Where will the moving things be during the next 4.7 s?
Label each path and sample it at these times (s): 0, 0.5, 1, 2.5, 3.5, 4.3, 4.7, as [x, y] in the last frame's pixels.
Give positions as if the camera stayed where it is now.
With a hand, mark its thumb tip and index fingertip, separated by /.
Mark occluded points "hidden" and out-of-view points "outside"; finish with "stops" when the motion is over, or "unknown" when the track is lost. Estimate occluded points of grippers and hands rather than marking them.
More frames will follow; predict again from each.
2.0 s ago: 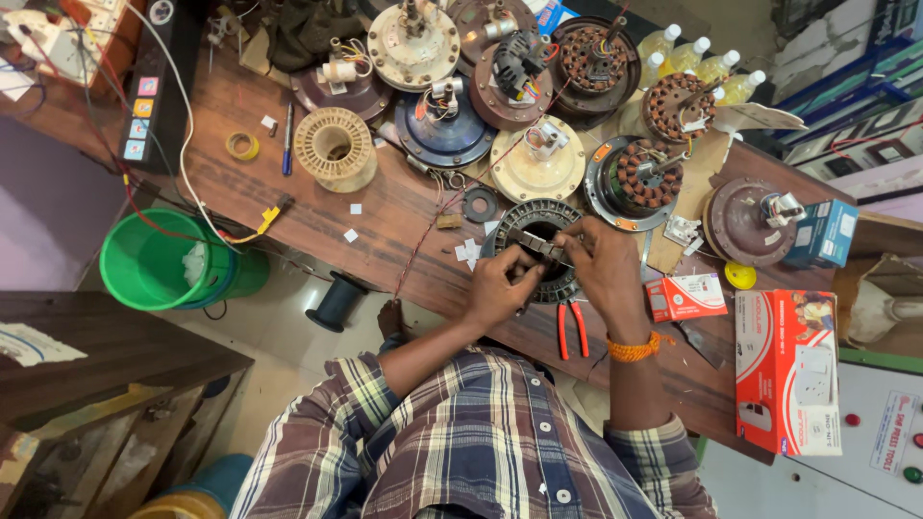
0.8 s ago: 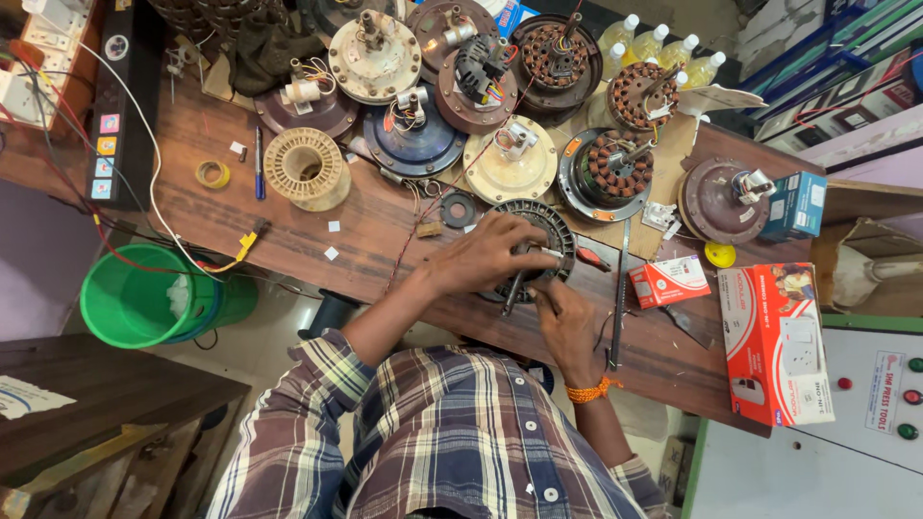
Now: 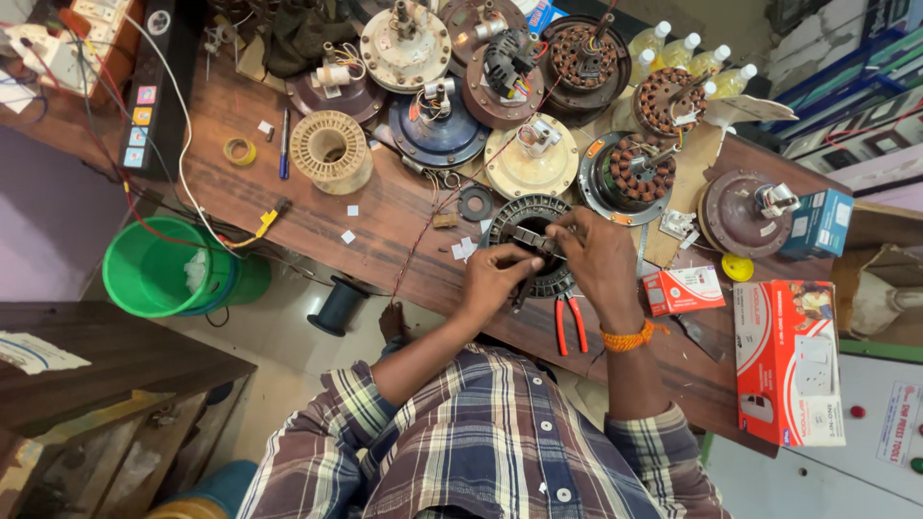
metal fan stator core with shaft: [535, 242] [547, 241] [559, 250] [533, 242] [546, 250] stops
left hand: [538, 263]/[538, 261] [547, 251]/[544, 259] [548, 268]/[554, 243] [535, 266]/[527, 267] [539, 263]/[572, 242] stops
right hand: [553, 228]/[562, 226] [566, 225]/[571, 229] [599, 238]/[599, 245] [555, 233]/[562, 231] [575, 260]/[574, 257] [581, 268]/[581, 259] [571, 275]/[571, 263]

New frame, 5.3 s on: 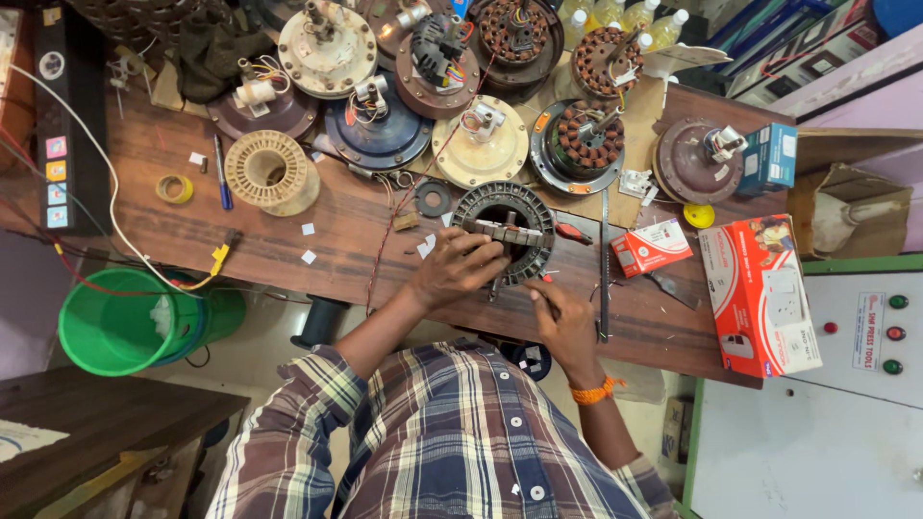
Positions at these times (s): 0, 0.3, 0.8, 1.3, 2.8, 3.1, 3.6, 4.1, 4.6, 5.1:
left hand: [491, 264]/[507, 256] [502, 282]/[518, 273] [495, 252]/[490, 257] [501, 249]/[494, 255] [517, 243]/[530, 186] [511, 249]/[533, 224] [513, 255]/[532, 226] [499, 255]/[528, 242] [503, 255]/[503, 250] [517, 241]/[512, 244]
right hand: [534, 292]/[528, 281] [523, 304]/[520, 293] [520, 222]/[525, 216] [519, 206]/[520, 205] [572, 221]/[574, 227] [586, 228]/[587, 229] [542, 263]/[545, 260] [520, 286]/[521, 276] [521, 230]/[531, 227] [545, 210]/[549, 216]

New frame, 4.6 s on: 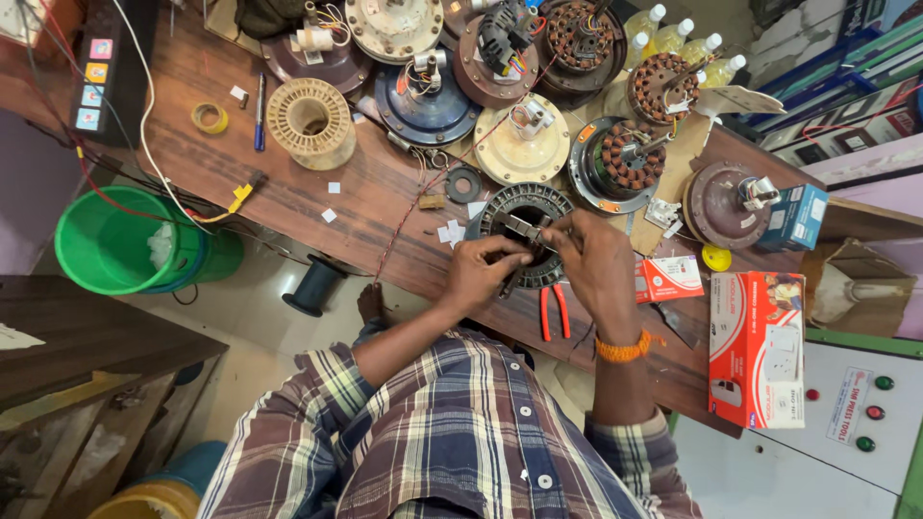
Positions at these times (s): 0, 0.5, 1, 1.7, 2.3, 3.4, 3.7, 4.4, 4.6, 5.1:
left hand: [526, 256]/[526, 251] [541, 246]/[535, 248] [529, 255]/[570, 203] [536, 256]/[576, 214] [522, 256]/[556, 256] [532, 256]/[525, 255] [534, 245]/[527, 247] [539, 258]/[560, 225] [531, 252]/[571, 214] [538, 249]/[564, 223]
right hand: [551, 235]/[561, 234] [574, 222]/[576, 228] [581, 249]/[579, 249] [563, 275]/[564, 273] [542, 281]/[539, 263] [547, 217]/[546, 216] [566, 220]/[567, 222] [605, 235]/[602, 237] [587, 257]/[583, 253] [565, 269]/[567, 260]

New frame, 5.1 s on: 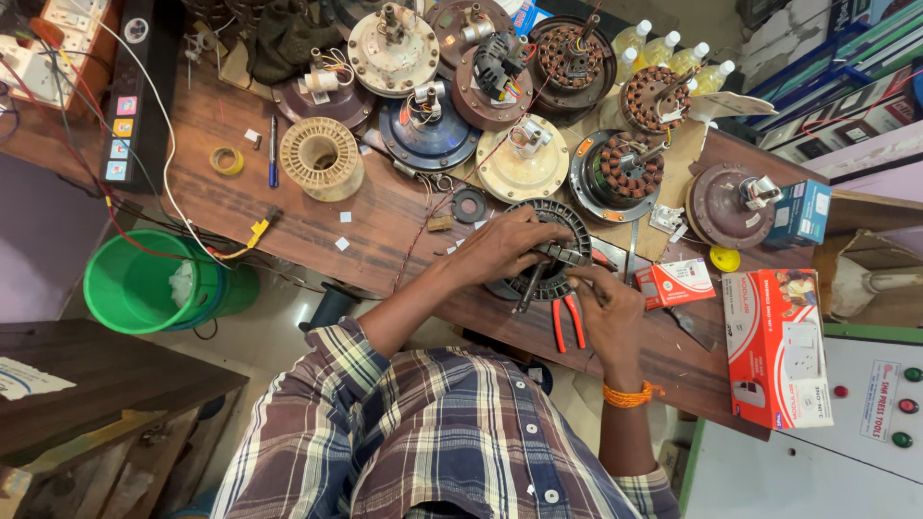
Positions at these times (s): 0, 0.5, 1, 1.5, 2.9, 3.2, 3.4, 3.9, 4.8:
left hand: [545, 263]/[568, 235] [544, 263]/[566, 234] [544, 264]/[574, 235] [528, 285]/[542, 278] [543, 259]/[584, 222] [545, 260]/[581, 231] [536, 266]/[567, 260] [538, 276]/[530, 270] [549, 268]/[564, 245]
right hand: [573, 280]/[574, 271] [588, 268]/[581, 258] [562, 287]/[557, 274] [560, 311]/[557, 297] [599, 248]/[594, 246] [567, 279]/[569, 276] [553, 286]/[556, 277] [580, 266]/[584, 262] [612, 242]/[609, 244]

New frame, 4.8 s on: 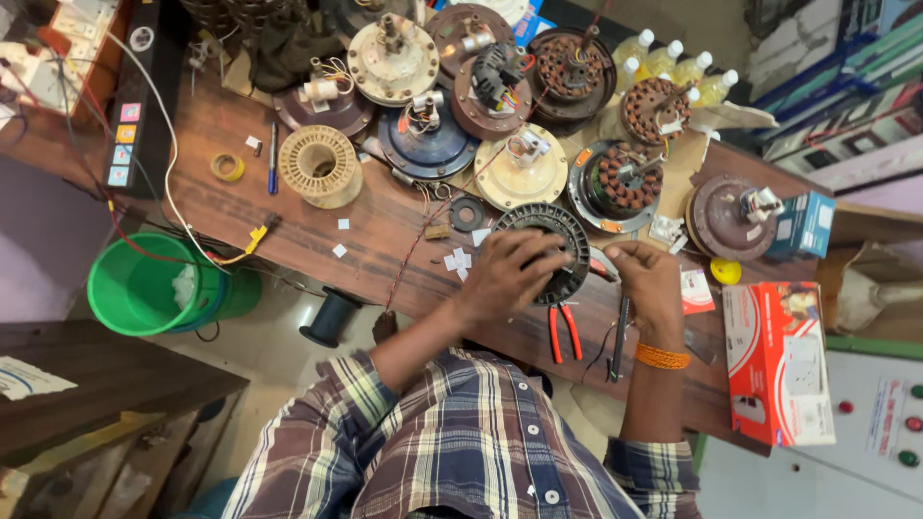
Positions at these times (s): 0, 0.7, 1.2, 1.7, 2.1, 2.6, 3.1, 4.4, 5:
left hand: [546, 276]/[560, 254] [536, 279]/[561, 275] [537, 284]/[526, 281] [544, 262]/[530, 260] [551, 276]/[579, 250] [543, 270]/[586, 251] [533, 290]/[546, 283] [541, 267]/[586, 233] [541, 273]/[572, 263]
right hand: [610, 251]/[607, 253] [546, 293]/[546, 288] [566, 266]/[574, 262] [580, 240]/[582, 242] [616, 254]/[614, 258] [548, 293]/[552, 289] [548, 313]/[550, 307] [608, 254]/[607, 257] [549, 296]/[548, 287]

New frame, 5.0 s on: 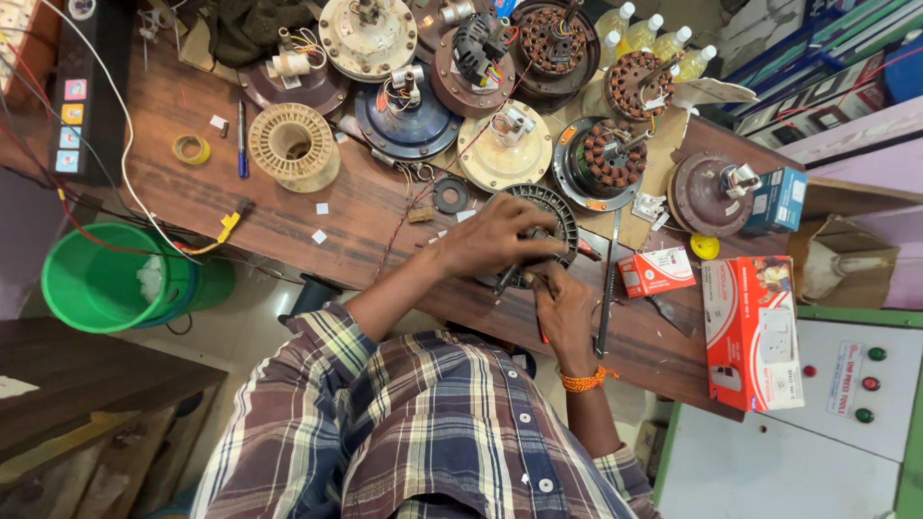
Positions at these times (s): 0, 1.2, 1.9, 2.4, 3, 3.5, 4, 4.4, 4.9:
metal fan stator core with shaft: [532, 245] [540, 227] [532, 243] [528, 247] [529, 230] [538, 227] [536, 240] [524, 242] [532, 232]
left hand: [527, 255]/[559, 245] [530, 237]/[515, 236] [526, 239]/[563, 224] [522, 262]/[539, 262] [521, 258]/[507, 255] [532, 234]/[515, 231] [528, 239]/[570, 214] [521, 259]/[548, 253] [525, 260]/[517, 251]
right hand: [534, 278]/[533, 269] [563, 219]/[562, 220] [561, 253]/[563, 250] [534, 281]/[539, 275] [550, 219]/[556, 216] [585, 225]/[583, 227] [567, 252]/[563, 250] [527, 276]/[530, 267] [559, 248]/[564, 243]

